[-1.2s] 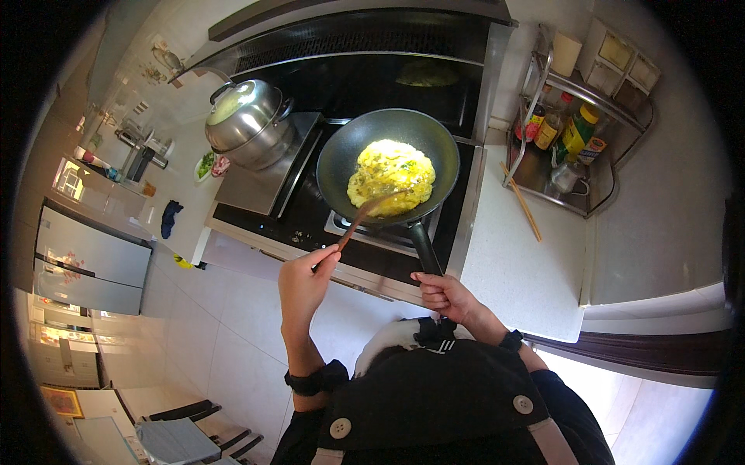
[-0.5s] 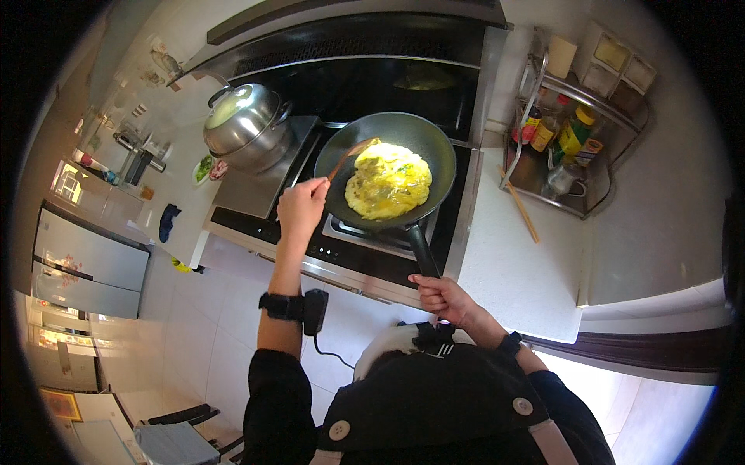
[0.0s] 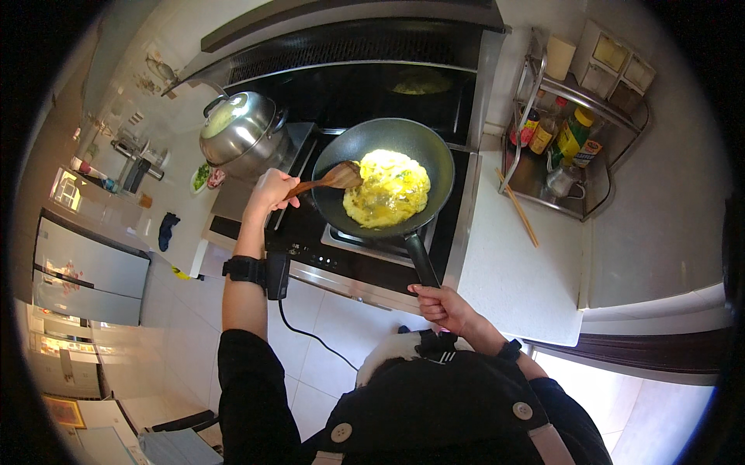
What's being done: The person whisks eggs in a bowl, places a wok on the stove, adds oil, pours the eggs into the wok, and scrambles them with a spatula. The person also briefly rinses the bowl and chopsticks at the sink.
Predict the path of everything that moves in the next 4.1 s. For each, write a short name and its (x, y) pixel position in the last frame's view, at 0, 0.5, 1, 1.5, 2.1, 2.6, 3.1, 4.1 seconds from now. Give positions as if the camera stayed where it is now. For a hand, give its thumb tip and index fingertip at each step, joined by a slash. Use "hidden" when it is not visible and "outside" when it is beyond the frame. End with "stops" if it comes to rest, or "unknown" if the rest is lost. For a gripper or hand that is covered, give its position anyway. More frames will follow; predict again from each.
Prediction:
wooden spatula: (325, 181) (355, 175) (370, 163) (363, 159) (350, 181) (362, 180) (375, 202) (359, 212)
left hand: (298, 178)/(298, 190) (326, 179)/(331, 193) (350, 184)/(348, 171) (340, 187)/(343, 172) (342, 204)/(342, 203) (355, 201)/(354, 192) (357, 221)/(356, 211) (335, 233)/(334, 224)

